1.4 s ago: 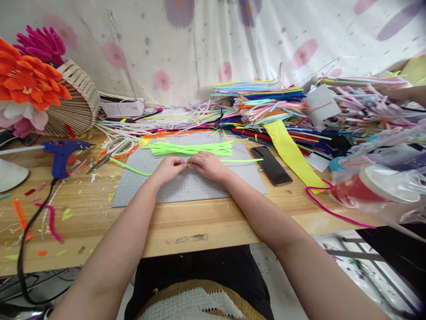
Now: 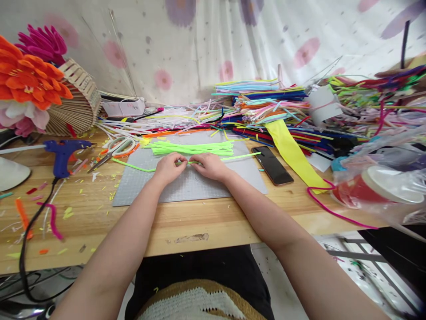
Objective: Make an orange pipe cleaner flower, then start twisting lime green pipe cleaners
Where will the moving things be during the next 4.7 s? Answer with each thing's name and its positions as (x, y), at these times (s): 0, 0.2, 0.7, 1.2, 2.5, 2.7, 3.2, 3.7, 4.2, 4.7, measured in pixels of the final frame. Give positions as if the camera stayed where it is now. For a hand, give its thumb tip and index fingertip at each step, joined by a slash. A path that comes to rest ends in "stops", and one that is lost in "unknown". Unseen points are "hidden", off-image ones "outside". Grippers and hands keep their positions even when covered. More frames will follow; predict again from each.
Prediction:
left hand: (186, 163)/(186, 163) (186, 163)/(186, 164) (187, 165)/(186, 164) (187, 161)/(187, 166) (190, 163)/(191, 162) (189, 163)/(187, 163) (190, 166)/(185, 166) (189, 168)/(185, 170) stops

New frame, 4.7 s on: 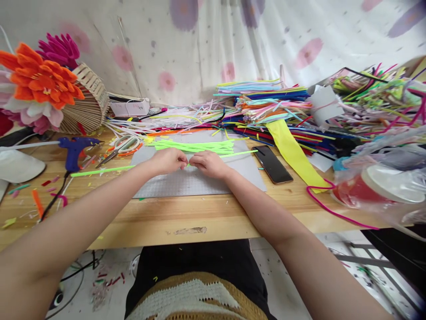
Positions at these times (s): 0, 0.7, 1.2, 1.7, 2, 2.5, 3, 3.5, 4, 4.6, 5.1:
left hand: (183, 165)/(185, 168) (183, 166)/(183, 169) (184, 165)/(185, 167) (185, 167)/(185, 170) (186, 164)/(185, 165) (187, 162)/(187, 166) (193, 164)/(188, 166) (185, 163)/(185, 165) (191, 170)/(189, 169) (192, 165)/(186, 168) (186, 163)/(185, 165)

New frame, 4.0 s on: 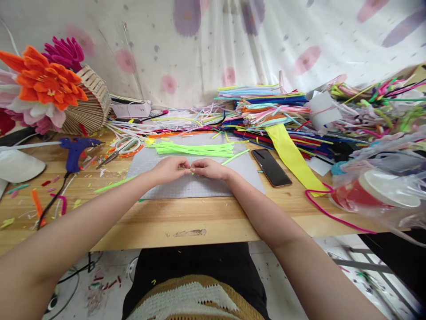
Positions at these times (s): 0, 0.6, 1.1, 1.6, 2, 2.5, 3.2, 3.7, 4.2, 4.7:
long joined lime green pipe cleaner strand: (190, 169) (189, 164) (190, 162) (189, 161) (187, 161) (189, 164) (184, 165) (189, 160) (185, 161) (186, 164)
left hand: (191, 172)/(189, 171) (192, 167)/(186, 170) (186, 165)/(186, 167) (185, 164)/(185, 166) (186, 163)/(183, 167) (185, 165)/(185, 167) (185, 168)/(181, 169) (183, 163)/(184, 166) (186, 164)/(180, 166) (182, 166)/(183, 168)
right hand: (191, 171)/(194, 175) (191, 164)/(190, 164) (190, 162)/(193, 163) (190, 162)/(192, 162) (188, 162)/(188, 159) (191, 165)/(189, 166) (188, 167)/(187, 168) (189, 160)/(191, 162) (187, 162)/(186, 161) (188, 165)/(188, 169)

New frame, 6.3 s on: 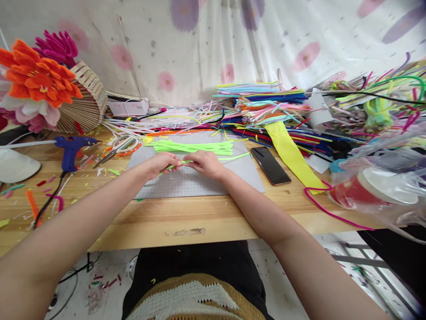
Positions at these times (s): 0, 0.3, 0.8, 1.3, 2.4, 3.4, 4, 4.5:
left hand: (183, 166)/(179, 166) (184, 164)/(179, 165) (184, 164)/(185, 167) (186, 174)/(181, 176) (188, 168)/(183, 172) stops

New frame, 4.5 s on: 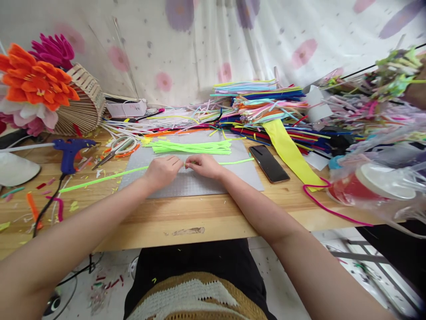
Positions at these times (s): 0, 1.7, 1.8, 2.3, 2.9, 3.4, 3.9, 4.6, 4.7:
long joined lime green pipe cleaner strand: (184, 164) (117, 189) (120, 187) (117, 188) (115, 189) stops
single lime green pipe cleaner: hidden hidden hidden hidden hidden hidden (202, 151) (205, 129) (205, 132)
left hand: (180, 167)/(180, 170) (157, 174)/(155, 171) (171, 168)/(171, 164) (172, 155)/(171, 157) (161, 150)/(164, 151) (162, 150)/(163, 150) (169, 154)/(167, 152) (163, 151)/(165, 151) (167, 154)/(169, 152)
right hand: (187, 165)/(185, 169) (201, 159)/(197, 158) (199, 159)/(194, 158) (206, 154)/(203, 154) (182, 148)/(182, 148) (185, 144)/(185, 140) (190, 152)/(187, 149) (199, 128)/(199, 128) (198, 130)/(198, 134)

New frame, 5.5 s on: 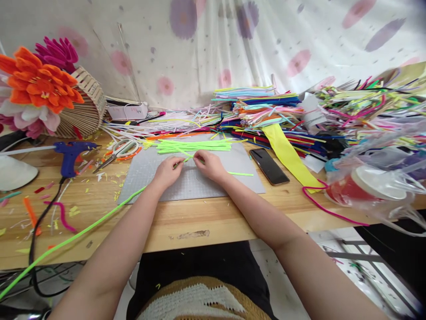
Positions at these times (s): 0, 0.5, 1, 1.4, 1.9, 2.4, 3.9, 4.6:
long joined lime green pipe cleaner strand: (120, 206) (121, 206) (120, 205) (121, 205) (123, 207) (126, 206) (166, 187) (167, 184)
left hand: (183, 164)/(186, 163) (181, 159)/(184, 154) (186, 160)/(190, 157) (177, 157)/(176, 146) (176, 159)/(180, 155) (176, 158)/(176, 155) (188, 163)/(185, 163) (190, 164)/(186, 165)
right hand: (196, 159)/(193, 159) (195, 163)/(194, 164) (190, 159)/(191, 161) (202, 153)/(201, 154) (193, 165)/(191, 164) (190, 168)/(190, 168) (186, 166)/(188, 163) (188, 165)/(191, 163)

